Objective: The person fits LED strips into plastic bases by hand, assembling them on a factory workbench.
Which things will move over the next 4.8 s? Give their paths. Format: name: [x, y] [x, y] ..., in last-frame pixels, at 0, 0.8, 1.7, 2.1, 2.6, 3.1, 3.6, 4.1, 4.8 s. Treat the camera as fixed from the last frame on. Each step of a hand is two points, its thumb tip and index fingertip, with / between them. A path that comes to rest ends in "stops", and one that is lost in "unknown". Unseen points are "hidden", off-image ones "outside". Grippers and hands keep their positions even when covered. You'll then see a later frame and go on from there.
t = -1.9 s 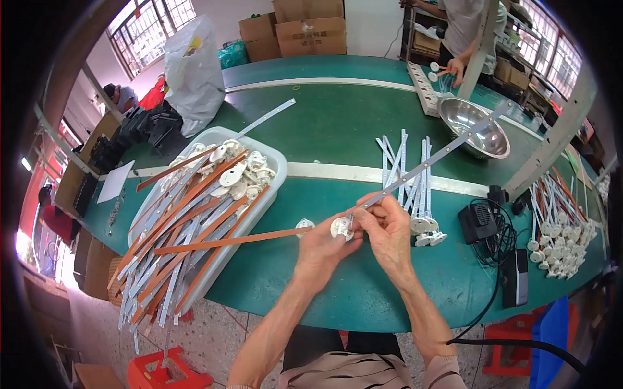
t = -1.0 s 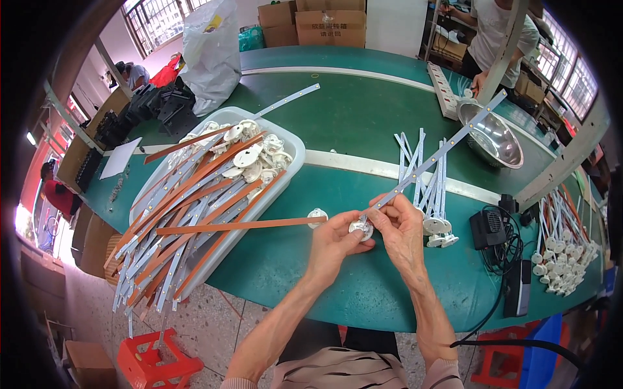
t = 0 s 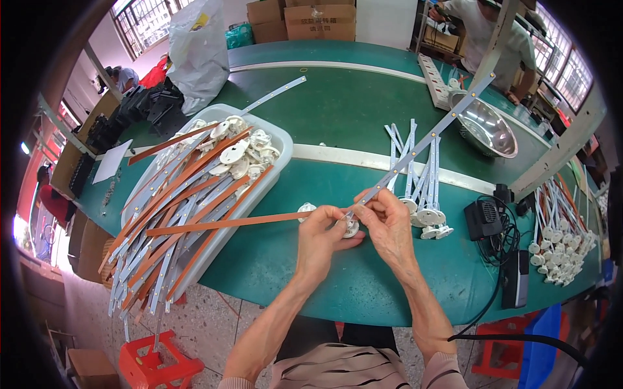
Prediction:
LED strip with white round base: [421, 146] [404, 136] [403, 135] [424, 159] [425, 145] [425, 135] hidden hidden hidden
LED strip with white round base: [232, 223] [232, 223] [232, 223] [232, 223] [232, 223] [232, 223] [232, 223] [232, 268] [299, 223]
left hand: [346, 222]/[348, 218] [349, 227]/[350, 210] [346, 230]/[349, 209] [346, 230]/[349, 209] [350, 228]/[349, 208] [339, 209]/[335, 193] [349, 223]/[356, 216] [348, 232]/[351, 221] [352, 224]/[355, 208]
right hand: [358, 209]/[359, 202] [358, 217]/[359, 211] [358, 218]/[358, 213] [360, 215]/[362, 215] [356, 217]/[358, 216] [402, 178]/[409, 165] [367, 183]/[369, 168] [294, 241]/[289, 230] [354, 220]/[357, 217]

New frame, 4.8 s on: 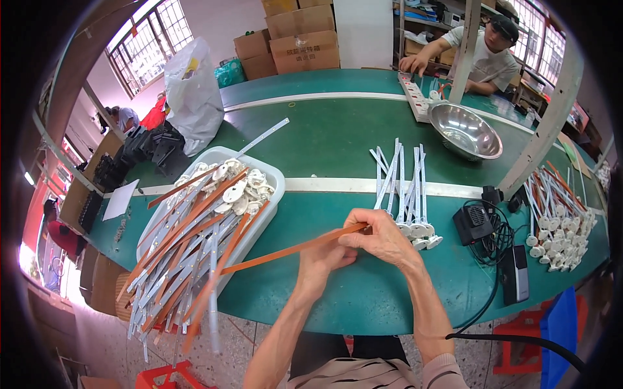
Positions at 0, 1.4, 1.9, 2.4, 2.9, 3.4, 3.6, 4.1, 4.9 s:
LED strip with white round base: [295, 249] [355, 122] [387, 167] [361, 165] [368, 165] [364, 171] [357, 165] [347, 166] [347, 168]
left hand: [345, 246]/[347, 231] [292, 278]/[278, 248] [336, 257]/[332, 234] [335, 260]/[337, 242] [334, 258]/[339, 244] [328, 256]/[336, 245] [328, 259]/[333, 244] [330, 260]/[333, 243] [332, 263]/[332, 245]
right hand: [344, 241]/[348, 239] [354, 210]/[348, 215] [335, 233]/[333, 232] [332, 243]/[332, 239] [334, 239]/[333, 239] [335, 240]/[333, 240] [335, 244]/[334, 242] [333, 249]/[333, 246] [332, 251]/[332, 250]

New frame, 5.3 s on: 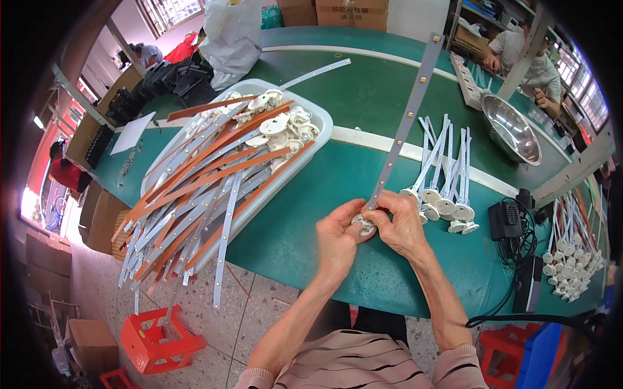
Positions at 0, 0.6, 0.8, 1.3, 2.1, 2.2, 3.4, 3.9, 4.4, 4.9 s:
LED strip with white round base: [405, 126] [446, 133] [432, 154] hidden hidden hidden hidden hidden hidden hidden
LED strip with white round base: [313, 73] [313, 73] [313, 73] [313, 73] [302, 43] [308, 39] [433, 131] [458, 150] [453, 145] [440, 138]
left hand: [363, 222]/[364, 201] [360, 214]/[350, 189] [359, 218]/[351, 193] [363, 222]/[360, 198] unknown
right hand: [369, 212]/[369, 210] [428, 169]/[433, 152] [430, 181]/[433, 171] [355, 150]/[356, 143] [323, 38]/[313, 48] [332, 34]/[321, 43] [368, 208]/[368, 205] [388, 196]/[389, 188] [375, 202]/[374, 200] [374, 208]/[372, 208]

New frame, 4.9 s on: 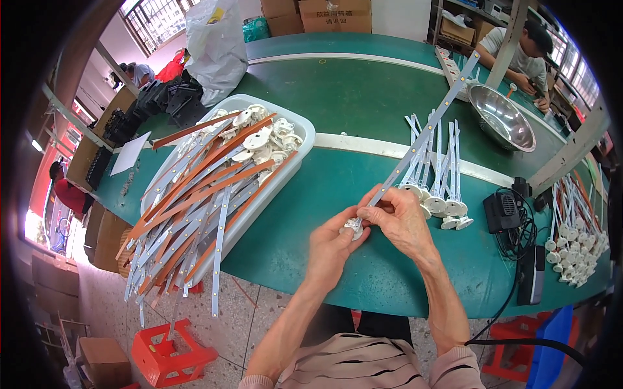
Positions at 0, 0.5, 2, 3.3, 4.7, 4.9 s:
LED strip with white round base: [425, 133] [421, 139] [417, 181] [398, 125] [374, 140] [374, 140]
left hand: [353, 226]/[360, 208] [353, 226]/[360, 200] [351, 224]/[356, 207] [349, 221]/[344, 199] [358, 227]/[361, 209] [363, 228]/[367, 210]
right hand: [363, 211]/[361, 210] [358, 215]/[357, 212] [353, 218]/[356, 221] [357, 212]/[361, 207] [282, 133]/[279, 120] [251, 121]/[244, 103]

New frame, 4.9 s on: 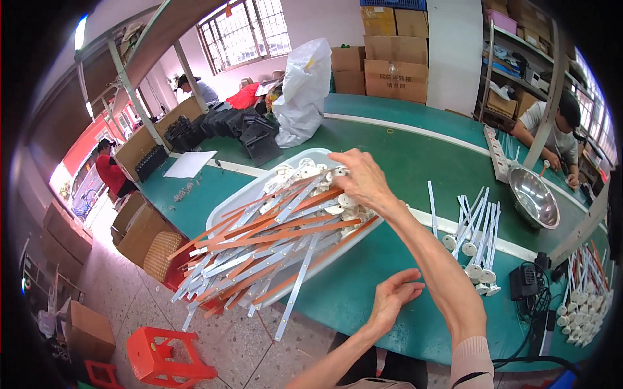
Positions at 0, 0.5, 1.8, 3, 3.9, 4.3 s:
LED strip with white round base: hidden [398, 107] [451, 233] [465, 220] [453, 210] [449, 207]
LED strip with white round base: hidden [295, 194] [341, 272] [336, 275] stops
left hand: [411, 287]/[416, 272] [412, 288]/[417, 273] [392, 268]/[395, 263] [409, 293]/[416, 278] [404, 295]/[409, 269] [403, 292]/[406, 271]
right hand: [339, 179]/[333, 161] [367, 125]/[361, 126] [431, 252]/[425, 250] [434, 264]/[424, 256] [411, 276]/[408, 270] [411, 278]/[408, 273]

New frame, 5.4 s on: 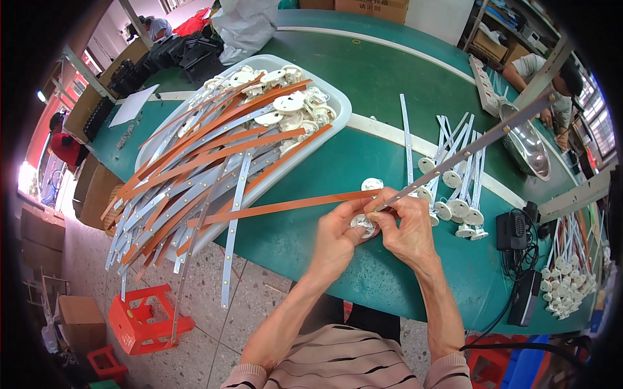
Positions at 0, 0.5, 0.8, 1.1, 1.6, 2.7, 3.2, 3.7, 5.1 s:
LED strip with white round base: [456, 159] [462, 144] [462, 157] [463, 160] [423, 121] hidden hidden hidden hidden
LED strip with white round base: [282, 206] [282, 206] [282, 206] [282, 206] [282, 206] [289, 211] [365, 222] [479, 155] [490, 193]
left hand: [369, 228]/[371, 200] [368, 219]/[369, 198] [364, 221]/[373, 202] [363, 222]/[372, 203] [368, 219]/[371, 199] [364, 219]/[370, 206] [260, 212]/[230, 163] [371, 243]/[361, 192] [377, 232]/[374, 201]
right hand: [377, 212]/[372, 213] [385, 207]/[382, 203] [385, 204]/[382, 205] [381, 206]/[379, 206] [383, 203]/[382, 194] [386, 217]/[381, 202] [454, 221]/[451, 215] [404, 202]/[404, 198] [408, 221]/[405, 207]

